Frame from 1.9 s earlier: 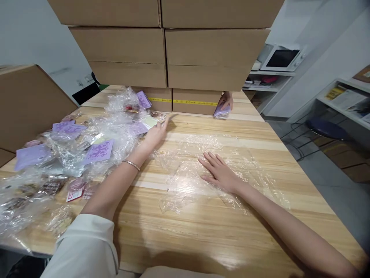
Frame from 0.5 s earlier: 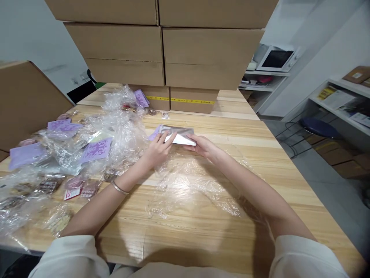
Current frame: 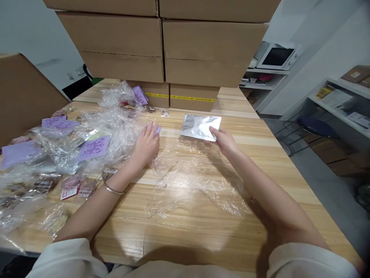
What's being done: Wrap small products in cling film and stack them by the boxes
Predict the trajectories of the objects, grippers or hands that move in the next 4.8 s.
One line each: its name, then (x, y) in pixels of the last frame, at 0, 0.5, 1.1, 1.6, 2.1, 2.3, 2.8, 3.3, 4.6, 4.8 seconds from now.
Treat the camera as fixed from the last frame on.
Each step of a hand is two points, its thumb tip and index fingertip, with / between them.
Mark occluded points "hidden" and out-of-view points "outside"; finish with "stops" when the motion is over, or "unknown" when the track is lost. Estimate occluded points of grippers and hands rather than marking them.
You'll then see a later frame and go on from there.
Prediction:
silver foil pouch: (200, 127) (213, 154) (202, 179) (202, 179) (203, 179) (203, 179) (203, 179) (204, 176) (198, 185) (198, 186)
clear cling film sheet: (198, 179) (198, 179) (198, 179) (198, 179) (210, 181) (210, 177) (208, 169) (210, 169) (205, 173) (206, 173)
left hand: (161, 139)/(163, 133) (195, 226)/(202, 189) (174, 178)/(176, 181) (189, 221)/(195, 196) (166, 193)/(177, 191) (163, 187)/(163, 191) (167, 163)/(161, 167) (188, 192)/(198, 185) (191, 139)/(192, 140) (195, 139)/(197, 138)
right hand: (209, 128)/(208, 129) (225, 156)/(223, 156) (215, 174)/(208, 168) (213, 178)/(222, 181) (216, 218)/(212, 208) (242, 211)/(229, 208) (238, 175)/(241, 179) (236, 187)/(225, 174) (224, 195)/(206, 184) (223, 196)/(206, 185)

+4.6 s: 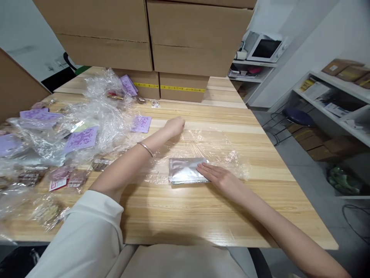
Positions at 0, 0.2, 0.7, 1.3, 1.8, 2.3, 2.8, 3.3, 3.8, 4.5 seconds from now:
silver foil pouch: (188, 171) (189, 171) (191, 163) (192, 156) (192, 156) (194, 154) (195, 153) (193, 152) (196, 152) (196, 148)
clear cling film sheet: (194, 158) (194, 157) (193, 151) (189, 153) (192, 150) (193, 153) (194, 151) (193, 151) (206, 153) (198, 147)
left hand: (182, 128)/(183, 130) (185, 129)/(188, 127) (168, 172)/(171, 173) (149, 153)/(143, 156) (177, 166)/(184, 154) (173, 152)/(173, 157) (158, 141)/(158, 137) (174, 155)/(167, 158) (201, 161)/(201, 148) (197, 159)/(203, 144)
right hand: (212, 178)/(196, 169) (211, 178)/(195, 170) (213, 166)/(202, 163) (209, 153)/(208, 153) (209, 169)/(201, 150) (216, 158)/(215, 163) (217, 145)/(216, 138) (195, 164)/(189, 151) (201, 185)/(198, 172) (197, 157)/(196, 143)

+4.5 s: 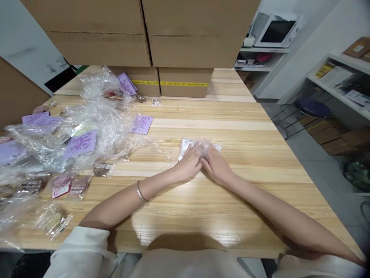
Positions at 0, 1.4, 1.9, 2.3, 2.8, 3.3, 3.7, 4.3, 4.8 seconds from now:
silver foil pouch: (200, 150) (217, 99) stops
clear cling film sheet: (201, 149) (217, 98) stops
clear cling film sheet: hidden hidden (132, 136) (182, 148) (197, 159) (194, 157) (202, 170) (200, 183) (200, 183)
purple sachet: (80, 144) (80, 144) (80, 144) (80, 144) (80, 144) (80, 144) (80, 144) (86, 142) (73, 130)
left hand: (201, 161)/(207, 145) (170, 156)/(169, 150) (166, 147)/(172, 145) (205, 199)/(210, 198) (181, 164)/(196, 155) (194, 213)/(195, 203) (182, 165)/(178, 158) (99, 143)/(82, 141) (76, 139)/(77, 130)
right hand: (201, 159)/(199, 144) (218, 98)/(219, 99) (197, 123)/(194, 126) (181, 139)/(173, 144) (220, 149)/(211, 120) (232, 130)/(233, 116) (190, 163)/(180, 148) (170, 143)/(169, 137) (142, 132)/(143, 133)

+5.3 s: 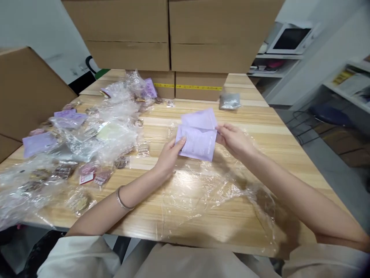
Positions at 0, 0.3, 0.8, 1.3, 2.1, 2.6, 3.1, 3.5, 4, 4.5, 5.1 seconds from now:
clear cling film sheet: (211, 185) (211, 185) (211, 185) (211, 185) (215, 165) (212, 147) (215, 146) (214, 145) (217, 146) (206, 154) (209, 155)
purple sachet: (200, 120) (215, 146) (211, 154) (210, 155) (210, 155) (210, 155) (212, 154) (208, 154) (210, 158) (213, 159) (218, 159)
purple sachet: (197, 143) (205, 151) (207, 159) (208, 158) (208, 158) (208, 158) (210, 157) (206, 155) (209, 159) (208, 153) (212, 154)
left hand: (186, 137)/(190, 137) (202, 142)/(199, 146) (198, 153)/(193, 155) (179, 177)/(182, 179) (175, 169)/(181, 166) (168, 139)/(167, 144) (206, 167)/(211, 151) (194, 166)/(206, 148) (184, 161)/(196, 155) (176, 151)/(170, 155) (178, 134)/(174, 136)
right hand: (212, 126)/(213, 129) (220, 155)/(223, 154) (221, 164)/(224, 166) (250, 186)/(233, 174) (260, 186)/(252, 179) (258, 148)/(260, 162) (225, 161)/(221, 143) (214, 168)/(211, 148) (223, 167)/(217, 153) (226, 153)/(230, 157) (241, 143)/(239, 148)

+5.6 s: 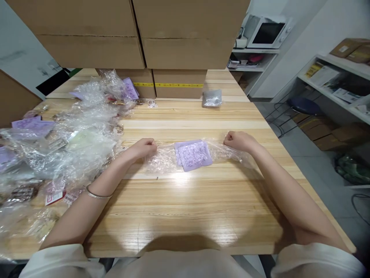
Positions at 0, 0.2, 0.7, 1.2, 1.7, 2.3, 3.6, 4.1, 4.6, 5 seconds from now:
clear cling film sheet: (193, 156) (191, 155) (198, 151) (209, 150) (213, 151) (189, 147) (201, 127) (204, 111) (207, 98) (209, 89)
purple sachet: (195, 156) (191, 155) (187, 154) (189, 154) (193, 153) (189, 151) (202, 127) (205, 111) (207, 98) (208, 89)
purple sachet: (190, 152) (185, 152) (182, 153) (186, 153) (189, 152) (187, 151) (200, 126) (204, 110) (207, 98) (208, 89)
left hand: (158, 149)/(154, 151) (153, 147)/(151, 148) (165, 160)/(173, 150) (178, 154)/(179, 153) (194, 160)/(194, 149) (183, 151)/(183, 140) (175, 133)/(174, 129) (167, 133)/(169, 130) (171, 139)/(172, 134) (171, 140)/(174, 136)
right hand: (224, 142)/(226, 143) (229, 142)/(232, 141) (190, 168)/(186, 150) (191, 164)/(187, 150) (222, 164)/(227, 164) (187, 162)/(185, 149) (209, 128)/(209, 128) unknown

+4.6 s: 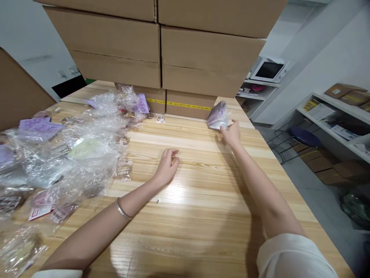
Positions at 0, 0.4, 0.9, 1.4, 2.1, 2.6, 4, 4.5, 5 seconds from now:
clear cling film sheet: (217, 121) (219, 113) stops
purple sachet: (217, 121) (218, 113) stops
purple sachet: (216, 121) (218, 113) stops
purple sachet: (142, 103) (142, 103) (142, 103) (142, 103) (156, 117) stops
clear cling film sheet: hidden hidden hidden hidden hidden hidden (200, 181) (188, 175) (197, 234)
long gold snack packet: hidden hidden hidden hidden hidden (148, 129) (156, 134) stops
left hand: (177, 158)/(179, 152) (177, 159)/(180, 155) (151, 145)/(151, 138) (145, 121)/(147, 115) (156, 135)/(150, 127) (156, 141)/(150, 139) (177, 174)/(186, 160) (143, 141)/(147, 133) (177, 168)/(170, 172)

